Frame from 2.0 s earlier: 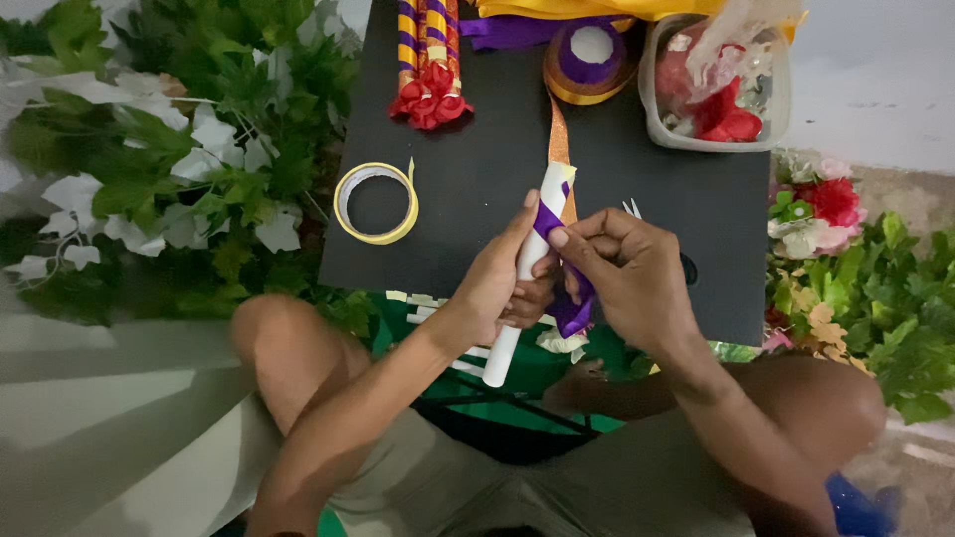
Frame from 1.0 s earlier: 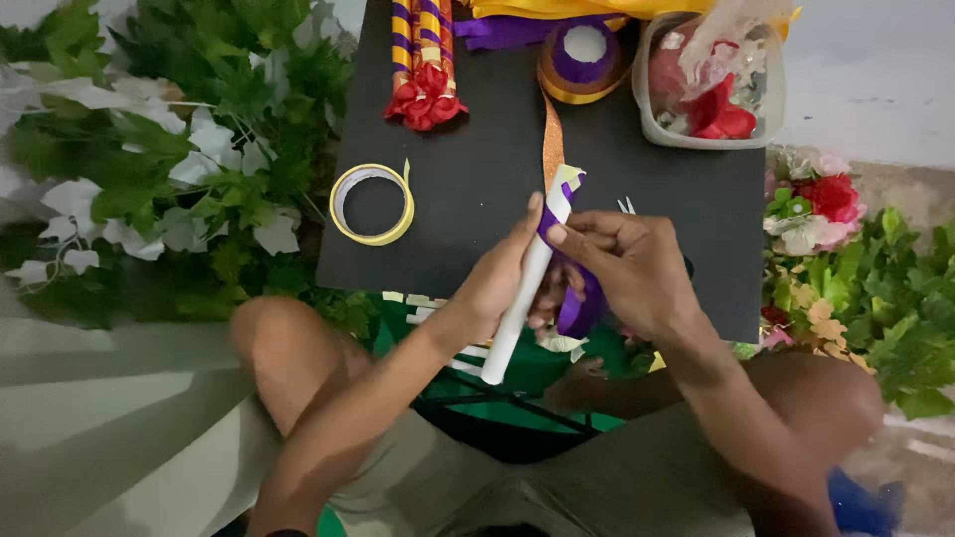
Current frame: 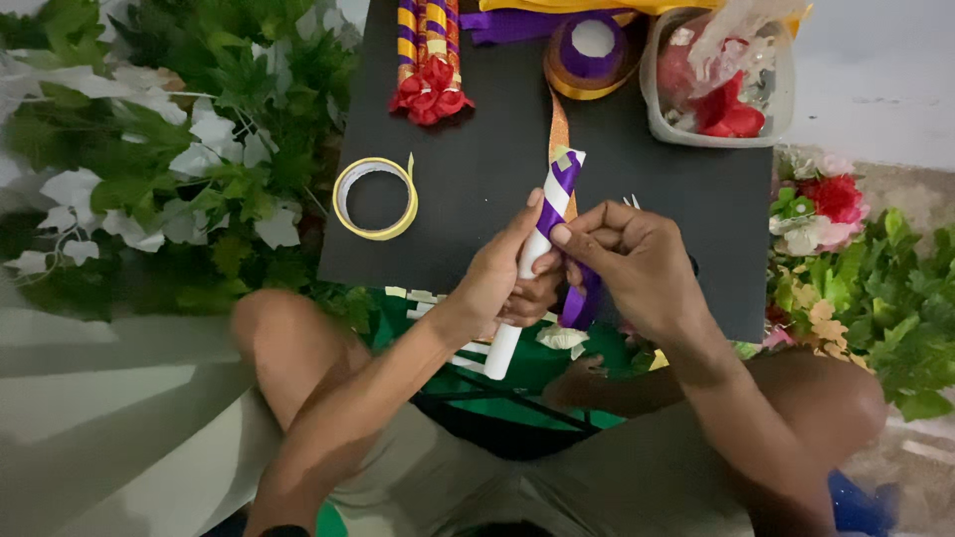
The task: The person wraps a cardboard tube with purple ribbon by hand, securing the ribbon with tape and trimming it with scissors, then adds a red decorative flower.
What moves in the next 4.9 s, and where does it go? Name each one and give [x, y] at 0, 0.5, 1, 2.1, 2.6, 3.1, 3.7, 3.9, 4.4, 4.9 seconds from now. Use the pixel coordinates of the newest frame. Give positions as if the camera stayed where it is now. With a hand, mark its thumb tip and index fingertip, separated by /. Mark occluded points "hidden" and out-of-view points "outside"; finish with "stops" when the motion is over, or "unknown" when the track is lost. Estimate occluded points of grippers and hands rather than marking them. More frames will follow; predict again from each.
white cardboard tube: [533, 260] [539, 262] [533, 245] [546, 250] [535, 236] [540, 244] [550, 242] [549, 240] [544, 231] [548, 238]
purple satin ribbon strip: [579, 265] [581, 262] [566, 242] [570, 238] [558, 227] stops
left hand: [530, 189]/[536, 270] [540, 203]/[564, 270] [534, 188]/[544, 266] [546, 201]/[568, 275] [527, 190]/[540, 261] [532, 188]/[540, 267] [549, 199]/[567, 273] [544, 203]/[557, 273] [536, 194]/[548, 264] [537, 197]/[545, 271]
right hand: [559, 232]/[557, 241] [564, 226]/[553, 231] [558, 228]/[555, 230] [565, 227]/[554, 225] [557, 225]/[553, 237] [564, 226]/[560, 239] [566, 225]/[556, 221] [565, 223]/[556, 221] [567, 222]/[565, 236] [566, 228]/[565, 233]

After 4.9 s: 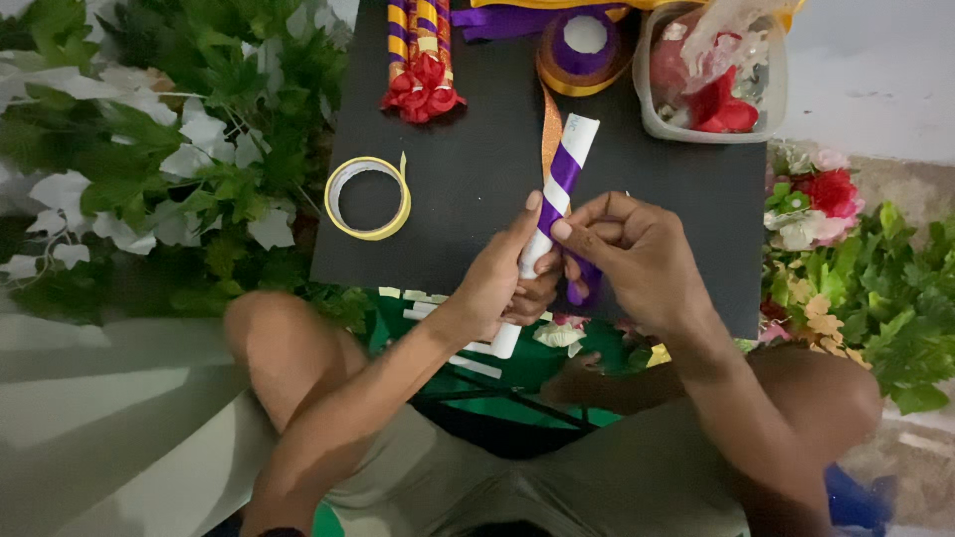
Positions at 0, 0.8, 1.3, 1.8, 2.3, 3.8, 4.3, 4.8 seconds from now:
white cardboard tube: [543, 236] [546, 229] [542, 225] [549, 229] [552, 223] [556, 212] [546, 203] [554, 208]

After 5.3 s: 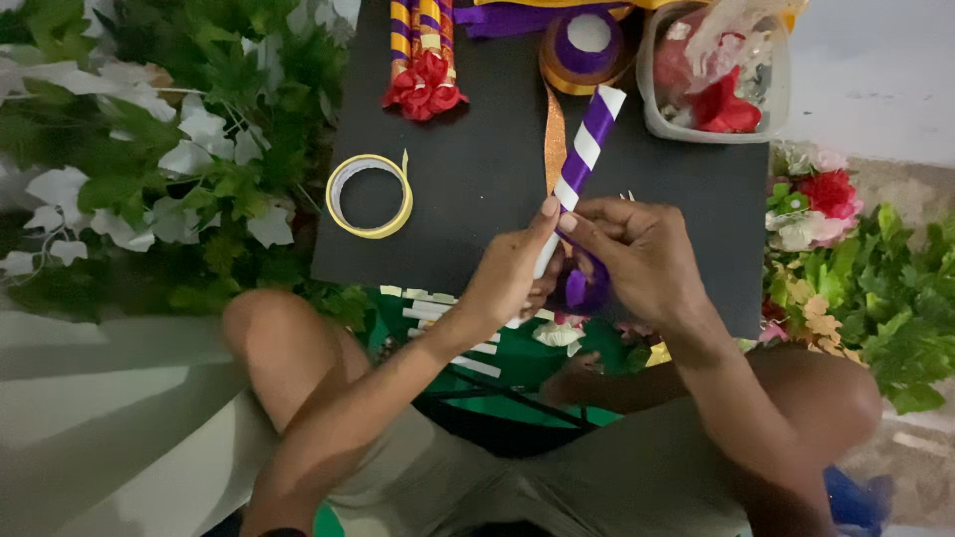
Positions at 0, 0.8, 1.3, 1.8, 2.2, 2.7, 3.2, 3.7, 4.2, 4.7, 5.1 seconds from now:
white cardboard tube: [563, 206] [559, 193] [568, 201] [551, 182] [557, 180] [564, 189] [564, 187] [554, 165] [566, 170] [576, 181] [565, 172]
purple satin ribbon strip: [566, 210] [554, 214] [560, 218] [552, 209] [550, 210] [550, 217] [563, 199] [550, 204] [552, 210] [561, 211] [562, 185]
left hand: [546, 202]/[560, 271] [535, 186]/[541, 267] [540, 190]/[554, 276] [535, 186]/[540, 265] [525, 181]/[533, 266] [529, 191]/[527, 278] [555, 196]/[565, 262] [530, 180]/[532, 261] [527, 187]/[527, 269] [544, 191]/[570, 251] [541, 198]/[549, 265]
right hand: [562, 215]/[553, 214] [562, 223]/[560, 232] [570, 223]/[559, 221] [561, 220]/[557, 227] [567, 221]/[563, 230] [558, 236]/[549, 235] [562, 216]/[554, 219] [566, 225]/[562, 232] [569, 228]/[568, 236] [571, 226]/[559, 218] [556, 226]/[553, 224]

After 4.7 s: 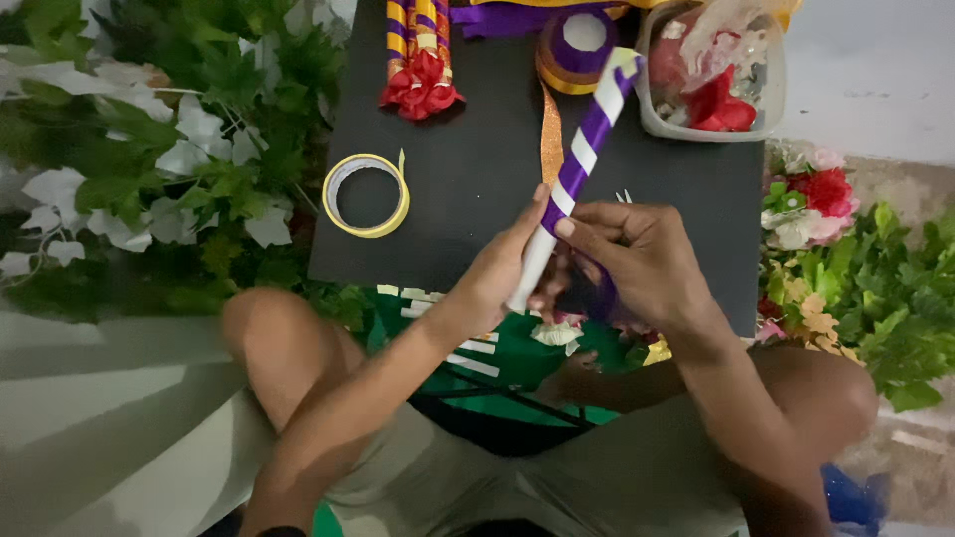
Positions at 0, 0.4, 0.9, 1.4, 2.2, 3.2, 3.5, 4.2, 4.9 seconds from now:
white cardboard tube: [571, 179] [560, 170] [556, 161] [563, 165] [551, 221] [510, 179] [518, 180] [525, 195] [527, 197]
purple satin ribbon strip: [557, 209] [557, 183] [552, 176] [560, 179] [552, 230] [525, 187] [532, 188] [545, 199] [545, 202]
left hand: [539, 189]/[566, 249] [536, 196]/[545, 263] [524, 184]/[535, 260] [530, 194]/[550, 260] [570, 256]/[569, 249] [543, 206]/[536, 200] [551, 203]/[546, 197] [543, 188]/[554, 191] [553, 196]/[566, 193]
right hand: [567, 224]/[554, 215] [551, 224]/[548, 221] [545, 222]/[545, 231] [553, 234]/[540, 224] [566, 264]/[555, 268] [577, 206]/[571, 208] [564, 193]/[579, 208] [567, 194]/[579, 205] [586, 203]/[599, 210]

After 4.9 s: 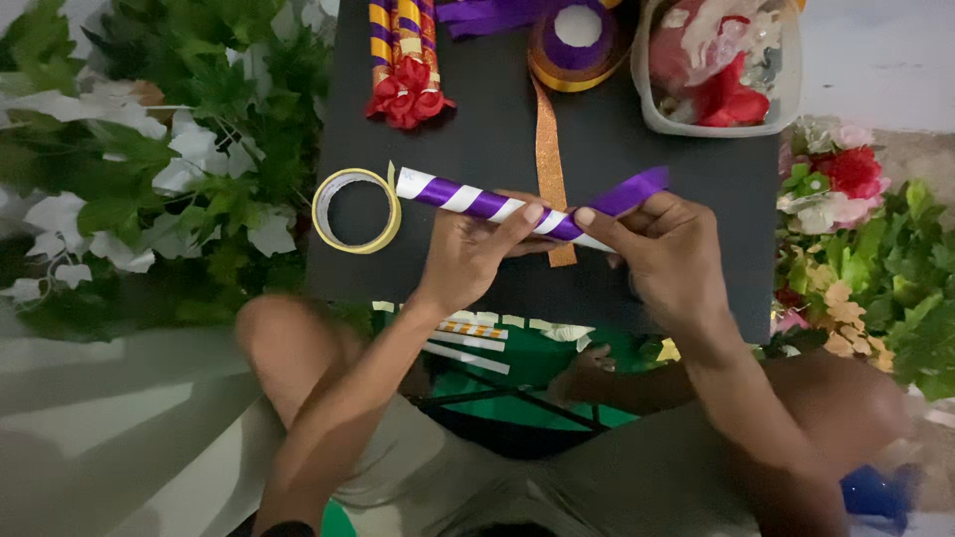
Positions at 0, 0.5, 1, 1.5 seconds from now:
left hand: [543, 215]/[557, 210] [533, 204]/[533, 209] [539, 208]/[543, 209] [540, 216]/[546, 212]
right hand: [581, 215]/[596, 222] [564, 213]/[576, 212] [573, 209]/[585, 221] [572, 220]/[589, 231]

